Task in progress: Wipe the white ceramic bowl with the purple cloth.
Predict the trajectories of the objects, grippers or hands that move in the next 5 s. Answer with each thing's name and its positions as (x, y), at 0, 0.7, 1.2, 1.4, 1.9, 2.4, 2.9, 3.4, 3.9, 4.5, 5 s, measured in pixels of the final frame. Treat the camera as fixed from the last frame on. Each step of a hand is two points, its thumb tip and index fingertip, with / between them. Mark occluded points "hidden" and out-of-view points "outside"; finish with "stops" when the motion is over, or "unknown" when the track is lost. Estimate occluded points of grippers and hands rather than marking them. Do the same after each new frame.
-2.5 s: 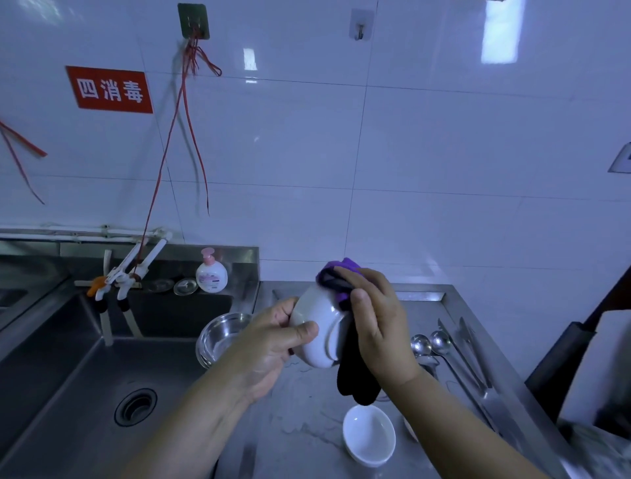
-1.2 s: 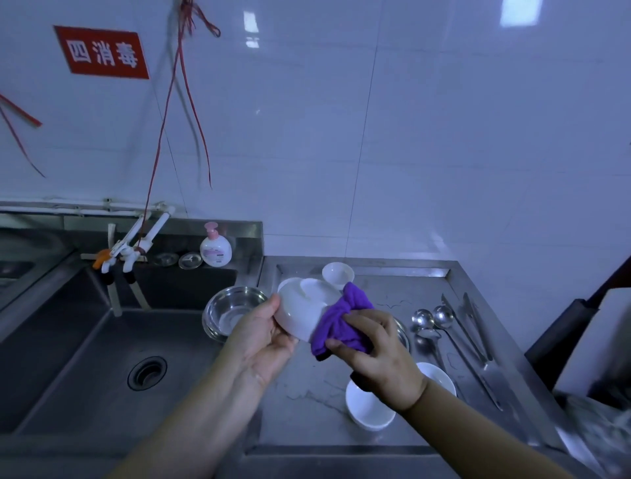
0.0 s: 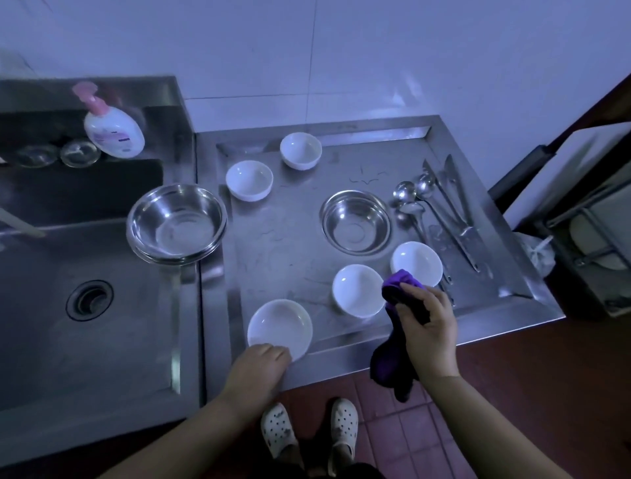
purple cloth: (396, 336) (361, 341) (383, 336) (399, 332) (415, 324) (443, 313) (449, 289) (472, 232) (461, 181) (431, 186) (409, 222)
white ceramic bowl: (280, 331) (230, 366) (268, 348) (281, 335) (274, 331) (282, 336) stops
white ceramic bowl: (358, 290) (358, 290) (358, 290) (358, 290) (358, 290) (356, 291) (383, 252) (419, 204) (405, 171) (410, 184) (394, 220)
left hand: (280, 383)/(281, 380) (237, 406)/(243, 408) (279, 385)/(282, 391) (291, 370)/(294, 379) (303, 349)/(297, 342) (345, 305)/(337, 313) (367, 272)/(364, 258) (442, 240)/(418, 205) (429, 181)/(408, 204) (423, 159)/(413, 140) (433, 176)/(419, 179)
right hand: (399, 309)/(399, 287) (357, 310)/(354, 293) (370, 307)/(369, 292) (386, 301)/(385, 286) (403, 293)/(406, 276) (431, 285)/(437, 268) (435, 262)/(445, 245) (468, 199)/(493, 167) (452, 231)/(420, 207) (424, 225)/(419, 208) (402, 246)/(392, 238)

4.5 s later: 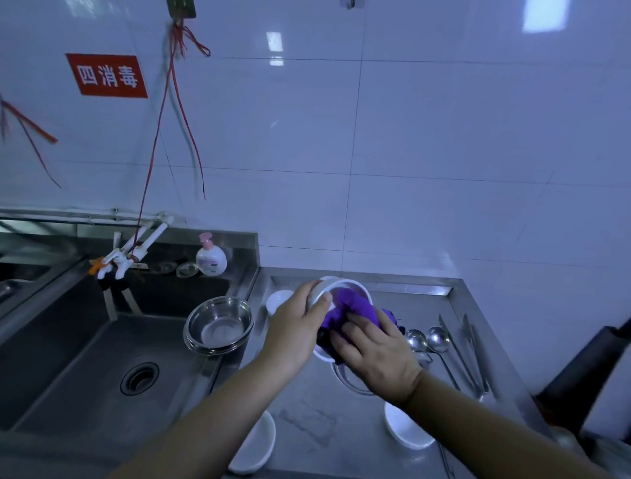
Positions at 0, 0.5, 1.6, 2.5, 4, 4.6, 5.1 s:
purple cloth: (349, 314) (331, 336) (313, 309) (317, 321) (329, 330) (378, 328) (348, 302)
white ceramic bowl: (339, 311) (326, 334) (321, 290) (320, 303) (317, 341) (318, 319) (324, 335)
left hand: (325, 293)/(327, 282) (327, 303)/(331, 306) (297, 292)/(303, 266) (293, 299)/(310, 274) (310, 317)/(317, 290) (307, 340)/(298, 342) (321, 327)/(340, 310)
right hand: (345, 342)/(337, 327) (328, 355)/(313, 342) (294, 324)/(290, 306) (307, 341)/(297, 321) (332, 347)/(321, 345) (384, 310)/(381, 286) (348, 341)/(324, 305)

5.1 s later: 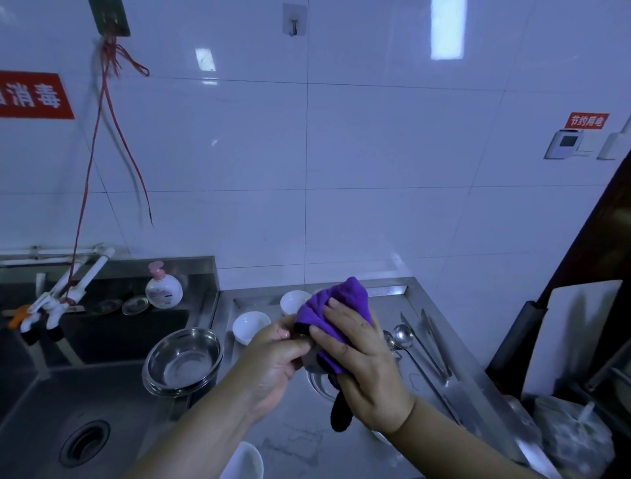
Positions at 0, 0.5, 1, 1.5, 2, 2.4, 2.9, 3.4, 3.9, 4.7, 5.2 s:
purple cloth: (335, 314) (355, 351) (343, 345) (340, 357) (356, 342) (341, 348) (339, 301) (358, 358) (350, 361) (304, 446) (303, 456)
white ceramic bowl: (314, 351) (334, 320) (326, 325) (322, 303) (316, 304) (312, 300) (324, 304) (335, 307) (315, 344) (227, 459) (227, 469)
left hand: (314, 343)/(330, 324) (324, 336)/(339, 320) (319, 330)/(337, 314) (298, 301)/(316, 283) (292, 303)/(304, 288) (292, 299)/(302, 286) (320, 303)/(333, 300) (308, 307)/(321, 297) (310, 338)/(319, 333) outside outside
right hand: (340, 353)/(314, 321) (368, 288)/(345, 269) (360, 291)/(345, 261) (370, 305)/(367, 271) (350, 321)/(342, 302) (338, 319)/(329, 300) (325, 325)/(313, 297) (386, 302)/(371, 274) (340, 296)/(315, 292) (303, 403)/(293, 395) (301, 427)/(300, 402)

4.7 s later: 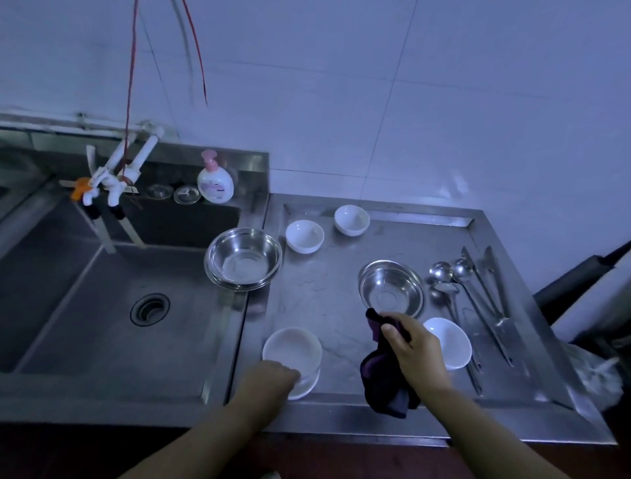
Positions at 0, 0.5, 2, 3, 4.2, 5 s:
purple cloth: (385, 367) (382, 376) (561, 306) (563, 333) (508, 274) (455, 246)
white ceramic bowl: (292, 356) (290, 363) (332, 347) stops
white ceramic bowl: (448, 343) (448, 343) (448, 343) (456, 342) (473, 271) (450, 217)
left hand: (285, 389)/(288, 382) (267, 443)/(278, 416) (572, 306)/(565, 276) (441, 333)/(428, 330) (458, 278)/(449, 240) (428, 215)/(431, 235)
right hand: (384, 328)/(377, 319) (379, 348)/(382, 326) (573, 279)/(580, 273) (557, 322)/(562, 313) (497, 264)/(510, 257) (444, 290)/(443, 243)

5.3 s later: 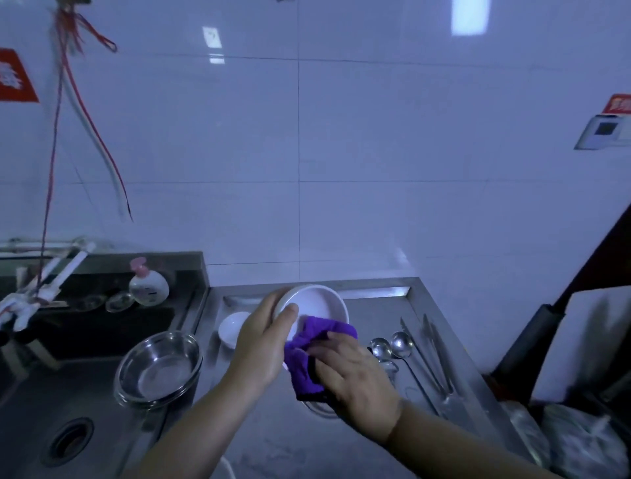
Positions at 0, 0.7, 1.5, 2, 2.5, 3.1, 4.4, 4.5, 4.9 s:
purple cloth: (311, 351) (301, 353) (332, 339) (340, 336) (339, 331) (346, 329) (340, 346) (341, 348) (362, 361)
white ceramic bowl: (312, 316) (304, 313) (311, 328) (324, 309) (331, 303) (335, 302) (315, 380) (316, 376) (331, 346)
left hand: (293, 307)/(303, 295) (284, 297)/(296, 292) (303, 297)/(318, 292) (301, 306)/(313, 279) (308, 309)/(316, 281) (315, 329)/(318, 284) (310, 352)/(339, 346) (319, 341)/(334, 338) (325, 378)/(315, 376)
right hand: (314, 369)/(302, 353) (289, 385)/(282, 347) (326, 356)/(312, 347) (324, 357)/(309, 340) (312, 360)/(306, 332) (324, 350)/(322, 330) (340, 370)/(330, 364) (342, 376)/(336, 367) (360, 370)/(352, 360)

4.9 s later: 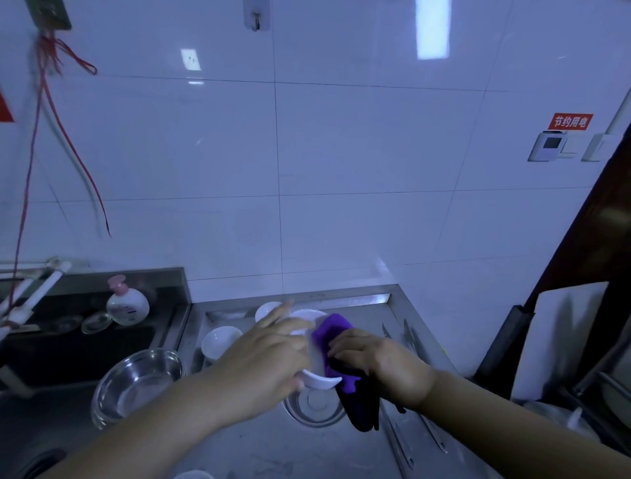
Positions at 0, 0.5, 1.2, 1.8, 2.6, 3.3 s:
purple cloth: (342, 360) (341, 331) (355, 345) (338, 317) (352, 342) (341, 351)
white ceramic bowl: (312, 348) (315, 334) (328, 330) (311, 315) (312, 324) (312, 311)
left hand: (306, 376)/(297, 376) (316, 352)/(327, 344) (320, 341)/(337, 329) (291, 306)/(307, 294) (294, 319)/(303, 309) (286, 304)/(300, 292)
right hand: (340, 368)/(332, 360) (337, 338)/(326, 289) (352, 283)/(333, 293) (345, 292)/(334, 267) (356, 299)/(345, 294) (366, 295)/(347, 304)

